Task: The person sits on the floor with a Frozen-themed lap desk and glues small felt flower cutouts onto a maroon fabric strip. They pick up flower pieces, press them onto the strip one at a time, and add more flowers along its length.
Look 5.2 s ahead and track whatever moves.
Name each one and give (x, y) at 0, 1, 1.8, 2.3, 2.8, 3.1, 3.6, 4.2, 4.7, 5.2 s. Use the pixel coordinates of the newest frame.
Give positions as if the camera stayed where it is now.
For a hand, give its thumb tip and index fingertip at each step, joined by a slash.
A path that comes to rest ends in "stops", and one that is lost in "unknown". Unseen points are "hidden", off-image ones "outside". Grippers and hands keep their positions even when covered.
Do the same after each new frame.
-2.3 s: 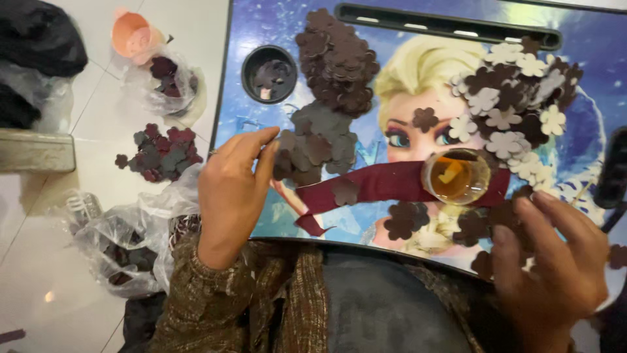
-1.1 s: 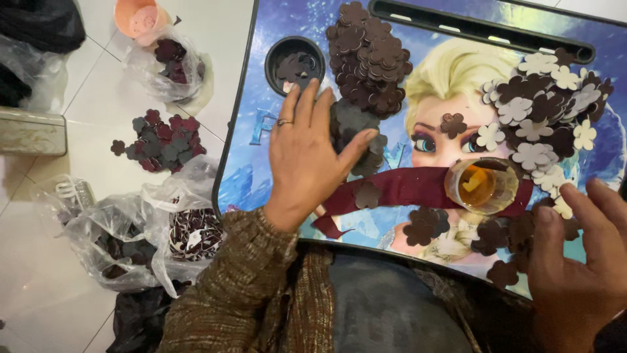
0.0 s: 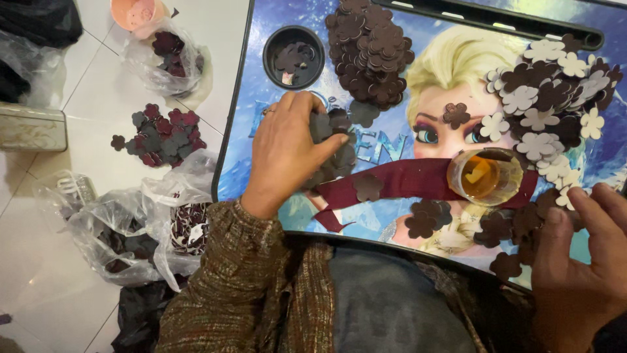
pile of grey and brown flower cutouts: (330, 147) (338, 160) (315, 165) (325, 169) (333, 172) (328, 166) stops
dark flower cutout with white back: hidden hidden hidden hidden (613, 162) (475, 233) (429, 201) (433, 196) (435, 197) (447, 218)
left hand: (341, 138)/(318, 112) (325, 131)/(318, 100) (385, 161)/(386, 144) (388, 161)/(390, 141) (399, 161)/(399, 135) (466, 239)/(482, 203) (425, 206)/(430, 189) (425, 199)/(434, 181) (427, 200)/(431, 163) (434, 221)/(427, 164)
right hand: (563, 222)/(576, 209) (549, 221)/(562, 207) (547, 195)/(566, 174) (556, 157)/(594, 114) (621, 162)/outside (504, 236)/(560, 187) (466, 203)/(497, 181) (467, 202)/(498, 180) (473, 229)/(507, 214) (460, 243)/(458, 227)

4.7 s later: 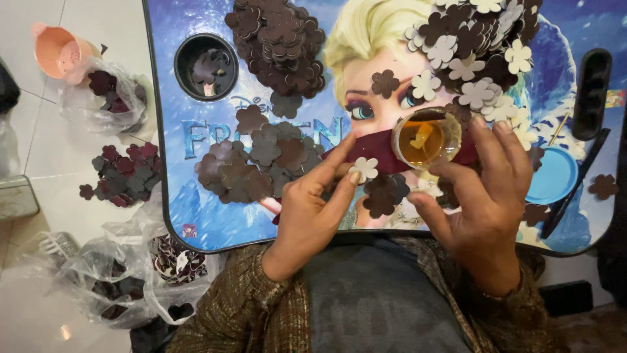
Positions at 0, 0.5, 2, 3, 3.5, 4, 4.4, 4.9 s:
pile of grey and brown flower cutouts: (257, 163) (257, 163) (257, 163) (257, 159) (243, 163) (233, 169) (216, 164) (243, 167)
dark flower cutout with white back: (364, 170) (380, 190) (365, 211) (356, 201) (358, 201) (360, 201) (359, 201) (352, 199)
left hand: (357, 175)/(351, 135) (367, 195)/(348, 137) (349, 207)/(326, 141) (276, 169)/(276, 158) (239, 181)/(239, 166) (212, 161)/(201, 135) (262, 155)/(253, 137) (241, 121)/(223, 107)
right hand: (411, 194)/(441, 170) (402, 212)/(390, 197) (384, 213)/(395, 196) (372, 206)/(395, 172) (374, 205)/(399, 170) (375, 205)/(401, 171) (375, 203)/(400, 170) (369, 203)/(391, 171)

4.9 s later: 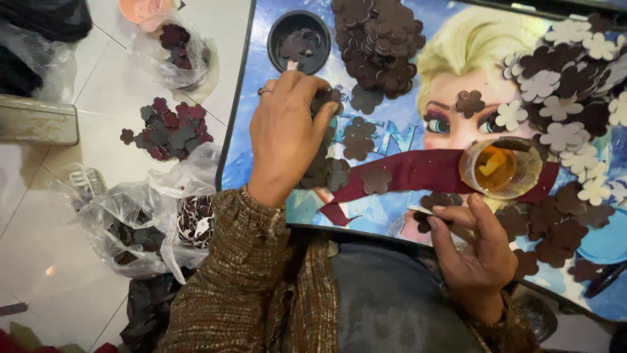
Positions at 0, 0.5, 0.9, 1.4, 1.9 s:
dark flower cutout with white back: (420, 210) (432, 219) (476, 246) (436, 254) (429, 252)
brown flower cutout: (324, 100) (364, 143) (423, 232) (429, 252) (425, 252)
left hand: (333, 107)/(323, 89) (355, 158)/(347, 139) (410, 219)/(422, 187) (412, 225)/(428, 201) (414, 228)/(424, 199)
right hand: (434, 219)/(475, 192) (445, 227)/(498, 199) (491, 252)/(563, 214) (453, 264)/(507, 204) (444, 261)/(495, 203)

